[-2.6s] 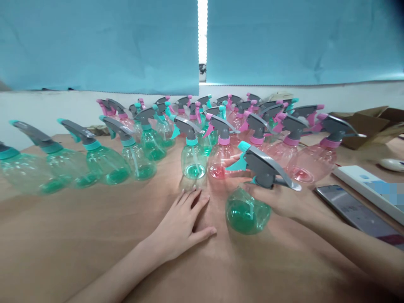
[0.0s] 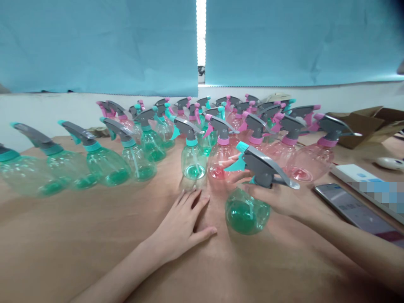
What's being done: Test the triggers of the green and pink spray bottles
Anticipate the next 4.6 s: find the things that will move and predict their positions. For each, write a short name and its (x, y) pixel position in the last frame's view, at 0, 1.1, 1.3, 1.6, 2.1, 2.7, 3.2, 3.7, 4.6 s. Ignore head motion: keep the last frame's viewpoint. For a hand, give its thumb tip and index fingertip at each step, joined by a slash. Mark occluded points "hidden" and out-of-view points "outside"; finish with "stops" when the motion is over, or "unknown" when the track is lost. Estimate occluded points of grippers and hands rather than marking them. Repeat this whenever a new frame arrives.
green spray bottle: (252, 197) (252, 198) (252, 197) (253, 197) (253, 198) (253, 197) (204, 186) (169, 177) (165, 156)
left hand: (216, 232)/(210, 198) (215, 231)/(211, 198) (216, 230)/(210, 198) (216, 230)/(210, 197) (214, 230)/(210, 198) (214, 229)/(209, 198) (212, 234)/(207, 203) (162, 258)/(164, 226) (159, 266)/(163, 227)
right hand: (241, 186)/(239, 180) (245, 184)/(226, 172) (243, 182)/(224, 167) (244, 183)/(231, 178) (241, 182)/(225, 167) (236, 189)/(241, 158) unknown

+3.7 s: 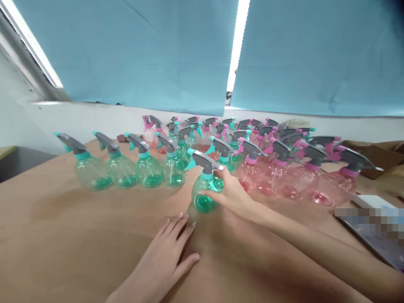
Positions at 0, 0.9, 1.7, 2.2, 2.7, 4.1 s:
green spray bottle: (206, 184) (198, 166) (198, 162) stops
green spray bottle: (225, 162) (225, 162) (221, 168) (222, 172) (244, 212) (289, 215)
left hand: (198, 256)/(196, 227) (196, 261)/(196, 228) (203, 264)/(200, 228) (212, 266)/(213, 233) (253, 253)/(231, 197) (241, 228)/(236, 198)
right hand: (203, 192)/(209, 171) (195, 168)/(200, 150) (218, 146)/(219, 136) (219, 150)/(220, 144) (243, 188)/(255, 189) (295, 201)/(283, 190)

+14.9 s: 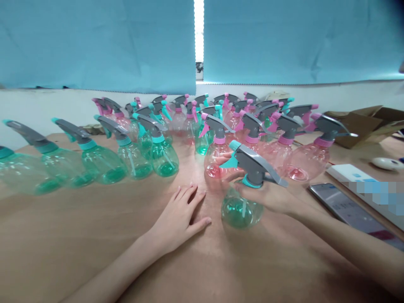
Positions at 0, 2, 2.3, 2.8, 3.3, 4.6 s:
green spray bottle: (246, 194) (247, 198) (246, 201) (245, 201) (249, 199) (191, 153)
pink spray bottle: (218, 152) (218, 152) (218, 152) (218, 152) hidden (159, 208)
right hand: (235, 184)/(224, 175) (234, 180)/(228, 160) (229, 186)/(238, 186) (241, 206)/(247, 182) (248, 205)/(253, 185) (186, 154)/(193, 141)

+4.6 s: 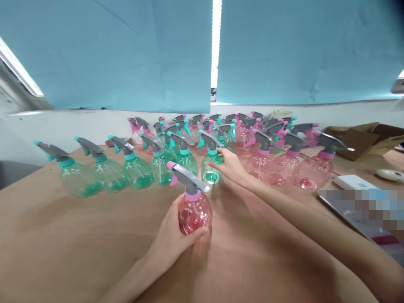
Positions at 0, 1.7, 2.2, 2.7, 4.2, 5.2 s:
pink spray bottle: (194, 205) (319, 209) (289, 192) (278, 186) (272, 185) (274, 183)
left hand: (203, 227)/(188, 195) (269, 239)/(253, 192) (236, 221)/(232, 197) stops
right hand: (208, 163)/(213, 152) (274, 188)/(259, 159) (262, 188)/(246, 168) (264, 186)/(253, 182) (256, 188)/(242, 166) (263, 184)/(270, 185)

